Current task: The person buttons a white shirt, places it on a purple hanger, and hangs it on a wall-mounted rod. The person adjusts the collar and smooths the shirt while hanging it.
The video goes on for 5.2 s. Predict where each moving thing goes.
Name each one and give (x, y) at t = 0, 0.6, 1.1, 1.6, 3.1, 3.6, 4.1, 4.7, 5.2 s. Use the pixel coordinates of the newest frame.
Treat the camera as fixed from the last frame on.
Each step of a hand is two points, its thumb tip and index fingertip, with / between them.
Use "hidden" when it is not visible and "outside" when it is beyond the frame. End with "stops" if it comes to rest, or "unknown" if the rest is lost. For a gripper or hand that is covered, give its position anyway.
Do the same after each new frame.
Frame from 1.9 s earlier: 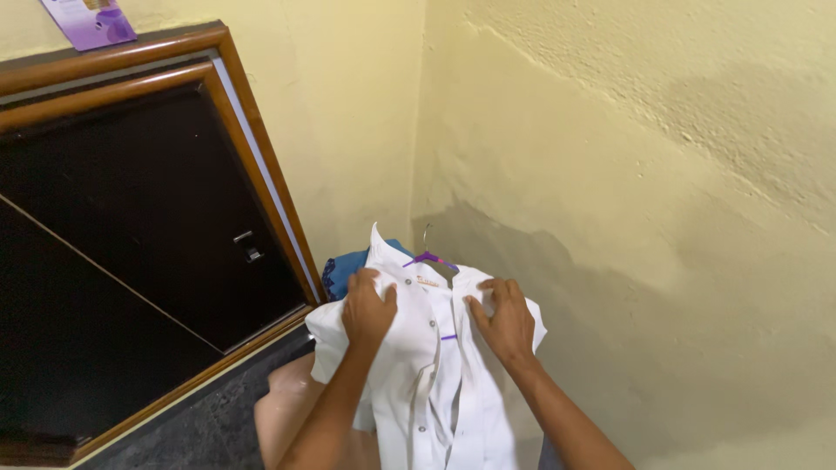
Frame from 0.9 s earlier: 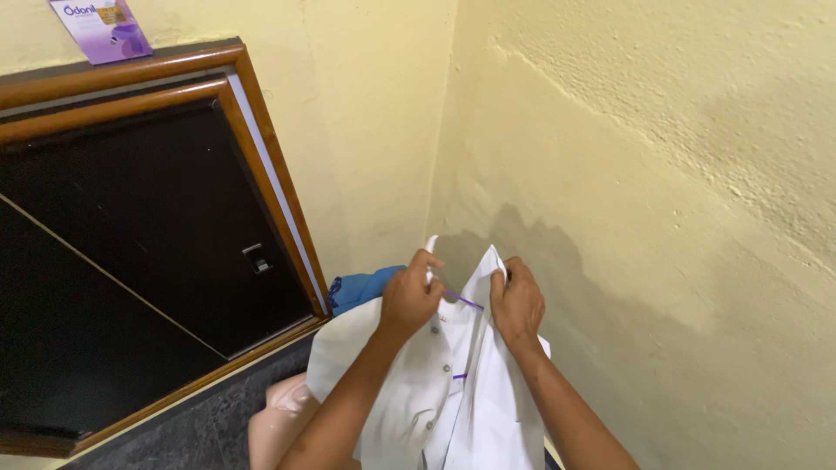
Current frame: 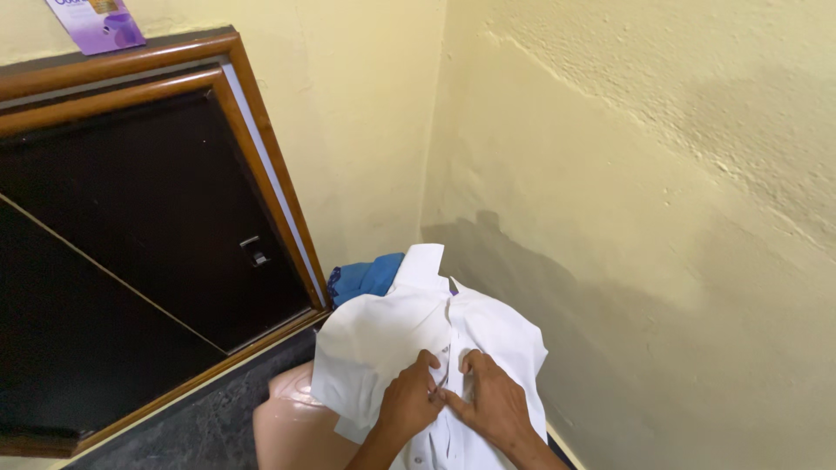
white button-up shirt: (431, 352) (428, 372) (429, 383) (431, 387) (427, 380) (426, 379) (427, 381) (423, 385) (424, 387)
left hand: (442, 395)/(434, 369) (436, 430)/(448, 407) (426, 363)/(432, 355) (435, 350)/(442, 336) (441, 336)/(442, 338) (438, 336)/(443, 338) (437, 338)/(442, 340) (445, 351)/(439, 345) (447, 356)/(440, 354)
right hand: (446, 395)/(467, 368) (468, 410)/(471, 378) (446, 372)/(467, 357) (444, 375)/(470, 353) (457, 340)/(458, 340) (452, 341)/(451, 341) (453, 339)/(448, 341) (442, 340)/(447, 354) (447, 334)/(454, 353)

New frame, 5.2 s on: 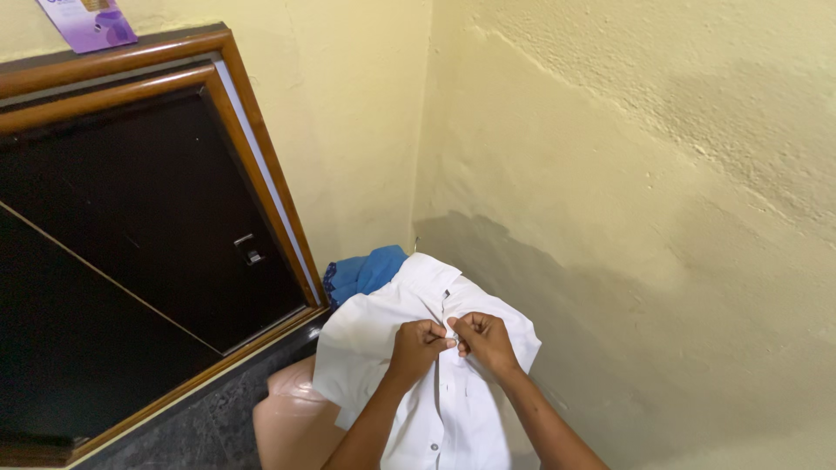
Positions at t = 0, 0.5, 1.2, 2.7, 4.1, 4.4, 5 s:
left hand: (451, 341)/(445, 339) (442, 325)/(445, 329) (431, 353)/(442, 342) (453, 359)/(451, 360) (458, 374)/(450, 368) (452, 371)/(451, 368) (445, 363)/(445, 369)
right hand: (452, 319)/(459, 337) (455, 327)/(452, 326) (450, 376)/(459, 344) (464, 359)/(456, 365) (457, 357)/(464, 376) (457, 354)/(465, 372) (456, 360)/(451, 366)

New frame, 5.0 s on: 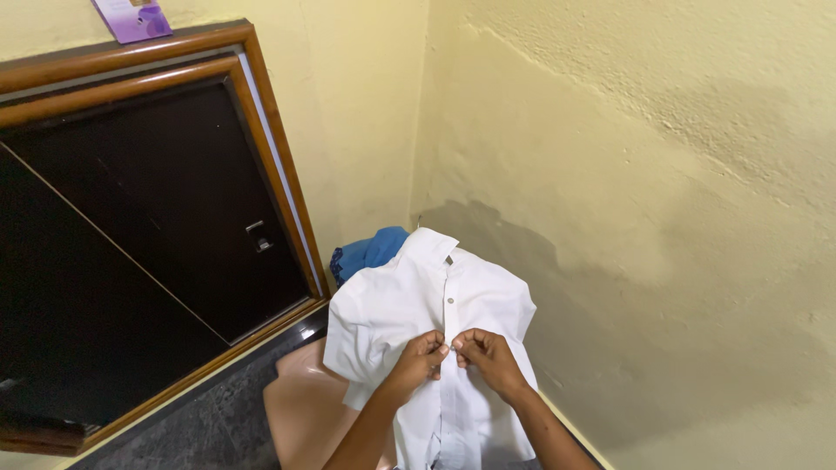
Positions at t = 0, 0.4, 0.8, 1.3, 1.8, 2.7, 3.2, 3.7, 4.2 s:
white button-up shirt: (435, 350) (438, 352) (426, 340) (412, 319) (424, 312) (547, 374) outside outside outside
purple hanger with metal hook: hidden hidden hidden (397, 230) (393, 215) (599, 157) (796, 304) outside outside
left hand: (448, 346)/(448, 352) (418, 328)/(420, 329) (370, 287)/(367, 276) (380, 266)/(372, 277) (395, 257)/(390, 259) (557, 254)/(520, 223) outside/(734, 423) outside outside
right hand: (458, 342)/(453, 349) (482, 305)/(480, 306) (481, 282)/(490, 273) (456, 278)/(465, 287) (475, 270)/(477, 269) (617, 277)/(721, 267) outside outside unknown

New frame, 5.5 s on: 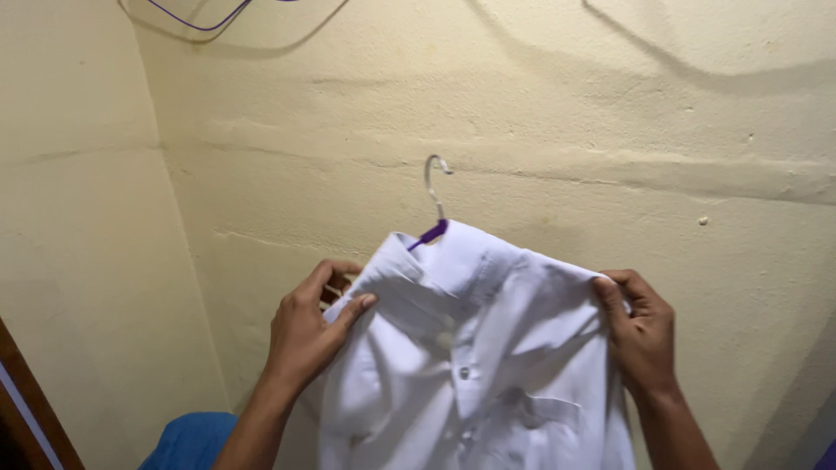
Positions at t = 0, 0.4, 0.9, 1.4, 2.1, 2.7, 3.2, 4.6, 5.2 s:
white button-up shirt: (473, 359) (495, 355) (511, 338) (511, 328) (530, 309) (518, 306) (535, 315) (520, 315) (523, 282)
purple hanger with metal hook: (436, 231) (471, 229) (489, 216) (521, 196) (578, 168) (578, 161) (528, 198) (537, 168) (538, 111)
left hand: (369, 298)/(355, 277) (381, 283)/(375, 269) (463, 296)/(472, 258) (478, 205)/(448, 176) (376, 254)/(377, 255) (366, 248)/(370, 243) (450, 247)/(442, 246) (461, 213)/(441, 222) (458, 155)/(442, 174)
right hand: (597, 282)/(586, 285) (639, 277)/(630, 277) (649, 269)/(636, 270) (669, 273)/(652, 278) (722, 262)/(702, 266) (719, 255)/(697, 260) (702, 256)/(682, 259) (704, 263)/(681, 269) (706, 214)/(694, 222)

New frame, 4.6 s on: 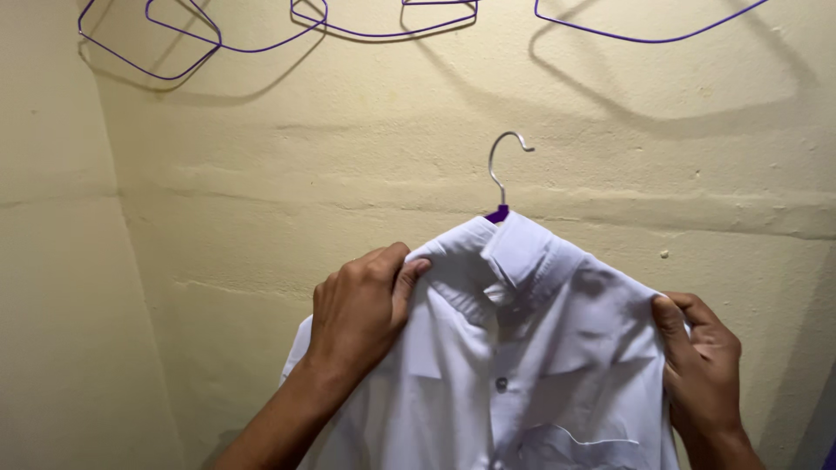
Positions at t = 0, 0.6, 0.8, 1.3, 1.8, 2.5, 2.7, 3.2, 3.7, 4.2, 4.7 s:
white button-up shirt: (490, 366) (492, 331) (523, 310) (562, 262) (629, 224) (694, 168) (705, 161) (730, 148) (698, 156) (657, 157) (667, 157)
purple hanger with metal hook: (500, 214) (500, 161) (532, 130) (597, 53) outside outside outside outside outside outside outside
left hand: (427, 261)/(407, 269) (423, 203)/(407, 221) (432, 191)/(416, 180) (520, 226)/(523, 214) (479, 173)/(509, 122) (464, 80)/(474, 93) (478, 58)/(481, 65) (528, 33)/(521, 27) (539, 30)/(534, 46) (512, 9)/(506, 45) (524, 2)/(516, 38)
right hand: (661, 306)/(640, 312) (659, 260)/(648, 267) (700, 232)/(688, 242) (792, 174)/(773, 190) outside outside outside outside outside outside outside

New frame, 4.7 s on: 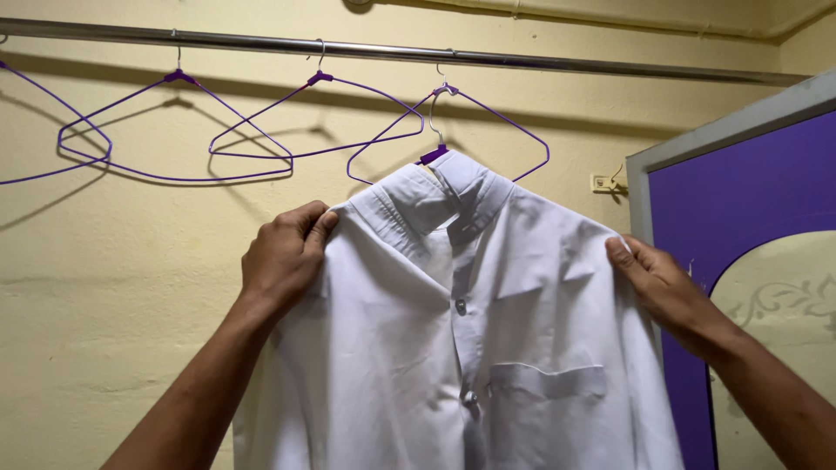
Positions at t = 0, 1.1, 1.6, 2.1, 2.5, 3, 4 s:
white button-up shirt: (457, 326) (530, 309) (544, 270) (538, 243) (530, 224) (540, 220) (531, 221)
purple hanger with metal hook: (435, 154) (509, 139) (530, 100) (521, 85) (512, 74) (519, 75) (508, 68)
left hand: (333, 212)/(330, 235) (385, 215)/(384, 235) (413, 151)/(403, 158) (404, 106)/(400, 100) (398, 95)/(396, 94) (410, 98)/(408, 96) (411, 113)/(401, 118)
right hand: (613, 240)/(593, 249) (690, 188)/(667, 205) (694, 128)/(684, 143) (665, 93)/(661, 98) (645, 77)/(641, 76) (656, 80)/(650, 80) (636, 90)/(659, 97)

